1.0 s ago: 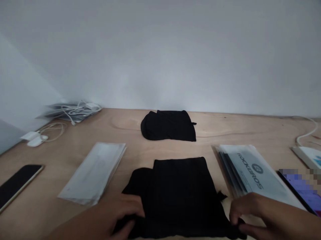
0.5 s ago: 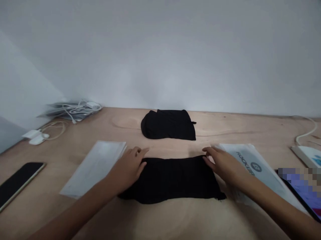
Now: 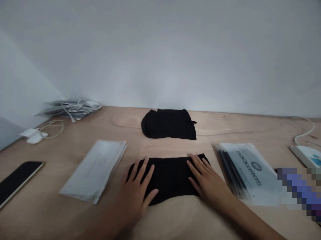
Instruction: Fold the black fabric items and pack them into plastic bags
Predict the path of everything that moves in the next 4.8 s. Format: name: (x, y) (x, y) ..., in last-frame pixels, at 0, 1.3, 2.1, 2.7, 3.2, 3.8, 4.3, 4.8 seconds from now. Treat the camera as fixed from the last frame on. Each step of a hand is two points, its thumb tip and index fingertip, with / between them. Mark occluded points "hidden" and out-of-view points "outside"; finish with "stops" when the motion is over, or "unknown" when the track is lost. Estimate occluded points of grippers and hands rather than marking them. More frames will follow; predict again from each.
black fabric balaclava: (171, 177) (172, 179) (183, 178) (181, 182) (179, 187) (177, 176) (177, 175) (173, 173)
left hand: (156, 188)/(157, 166) (141, 174)/(141, 166) (172, 170)/(168, 152) (160, 188)/(164, 182) (160, 204)/(174, 203) (166, 167)/(165, 164) (170, 177)/(176, 161) (129, 146)/(124, 141)
right hand: (189, 176)/(183, 162) (173, 179)/(168, 164) (192, 164)/(189, 148) (185, 215)/(175, 193) (192, 229)/(178, 203) (193, 170)/(189, 160) (189, 177)/(181, 169) (178, 201)/(170, 177)

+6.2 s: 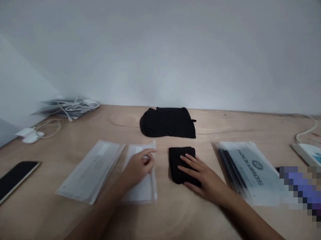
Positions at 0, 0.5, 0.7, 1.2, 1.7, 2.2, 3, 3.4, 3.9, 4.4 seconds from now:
black fabric balaclava: (182, 165) (183, 164) (180, 162) (179, 174) (180, 172) (181, 173) (183, 176) (179, 176) (173, 177) (168, 176)
frosted Rockbros zip bag: (139, 173) (146, 173) (151, 175) (153, 178) (156, 177) (158, 179) (161, 181) (157, 180) (154, 178) (155, 176)
left hand: (152, 157)/(155, 152) (159, 170)/(166, 166) (164, 172)/(167, 168) (169, 174)/(173, 173) (176, 184)/(180, 160) (174, 184)/(173, 158) (169, 181)/(169, 158) (167, 179)/(167, 156) (171, 185)/(171, 159) (171, 179)/(170, 155)
right hand: (186, 183)/(177, 169) (182, 180)/(173, 162) (181, 175)/(171, 161) (179, 195)/(166, 179) (175, 190)/(165, 174) (173, 197)/(162, 191) (183, 199)/(167, 179) (179, 195)/(166, 176) (178, 186)/(166, 170) (177, 187)/(168, 188)

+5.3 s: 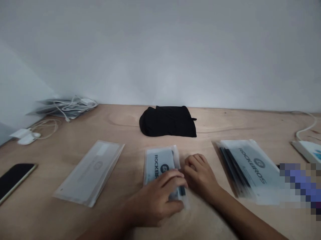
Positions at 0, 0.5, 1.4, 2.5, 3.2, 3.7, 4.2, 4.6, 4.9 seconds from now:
black fabric balaclava: (168, 121) (168, 121) (168, 121) (168, 121) (168, 120) (169, 147) (172, 193) (177, 186) (170, 183)
frosted Rockbros zip bag: (165, 177) (175, 189) (207, 169) (250, 170) (259, 169) stops
left hand: (180, 205)/(186, 205) (184, 203)/(187, 171) (161, 165)/(162, 151) (161, 165)/(162, 152) (152, 137)/(155, 135) (138, 171)/(143, 173) (139, 173)/(144, 174) (154, 172)/(159, 161) (155, 186)/(159, 166)
right hand: (184, 167)/(185, 173) (193, 155)/(187, 153) (222, 151)/(225, 148) (237, 162)/(230, 147) (197, 139)/(191, 135) (212, 171)/(209, 174) (218, 170)/(217, 176) (204, 171)/(196, 161) (190, 183)/(186, 164)

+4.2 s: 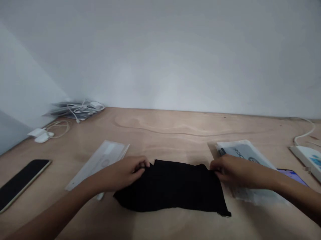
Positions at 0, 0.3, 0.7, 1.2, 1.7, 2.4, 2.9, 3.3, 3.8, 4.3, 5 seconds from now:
black fabric balaclava: (173, 187) (178, 182) (171, 180) (168, 181) (170, 181) (183, 180) (177, 183) (174, 184) (174, 184) (176, 176) (175, 172)
left hand: (144, 170)/(148, 171) (157, 170)/(161, 160) (158, 183)/(161, 165) (142, 175)/(138, 177) (141, 180)/(139, 165) (177, 169)/(177, 164) (157, 195)/(162, 187) (163, 234)/(175, 201) (153, 212)/(171, 201) (162, 171)/(164, 162) (167, 175)/(172, 160)
right hand: (216, 170)/(215, 176) (203, 170)/(196, 161) (190, 182)/(187, 164) (192, 181)/(187, 164) (159, 186)/(154, 169) (192, 170)/(187, 158) (182, 234)/(174, 196) (192, 224)/(173, 196) (191, 224)/(176, 196) (190, 174)/(186, 163) (184, 178)/(180, 167)

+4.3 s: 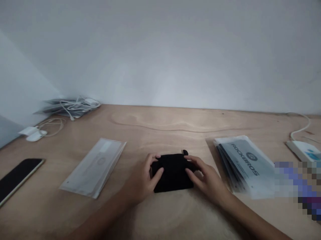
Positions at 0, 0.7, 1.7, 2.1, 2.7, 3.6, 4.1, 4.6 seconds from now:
black fabric balaclava: (173, 173) (172, 170) (180, 164) (177, 164) (179, 168) (179, 171) (176, 171) (173, 173)
frosted Rockbros zip bag: (94, 167) (94, 167) (134, 163) (151, 171) (154, 175) (159, 179) (156, 178) (156, 176)
left hand: (159, 169)/(161, 159) (164, 172)/(169, 157) (147, 161)/(156, 156) (162, 165)/(167, 165) (170, 174)/(179, 162) (170, 180)/(170, 155) stops
right hand: (187, 171)/(183, 159) (182, 174)/(178, 164) (180, 181)/(173, 162) (180, 179)/(167, 163) (174, 185)/(163, 172) (177, 190)/(165, 173) (181, 187)/(170, 167) (177, 182)/(165, 167)

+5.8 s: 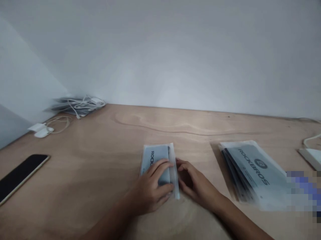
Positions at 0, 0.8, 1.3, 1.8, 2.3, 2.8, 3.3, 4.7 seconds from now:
frosted Rockbros zip bag: (159, 173) (168, 191) (167, 194) (165, 191) (265, 165) (256, 175) hidden (169, 201)
left hand: (166, 192)/(171, 191) (189, 232)/(186, 227) (179, 209)/(184, 175) (173, 196)/(178, 167) (148, 165)/(146, 153) (148, 166)/(146, 154) (148, 166)/(146, 154) (172, 160)/(172, 167)
right hand: (182, 182)/(176, 173) (188, 165)/(187, 170) (190, 162)/(187, 160) (179, 172)/(183, 179) (275, 143)/(271, 144) (242, 164)/(234, 150) unknown

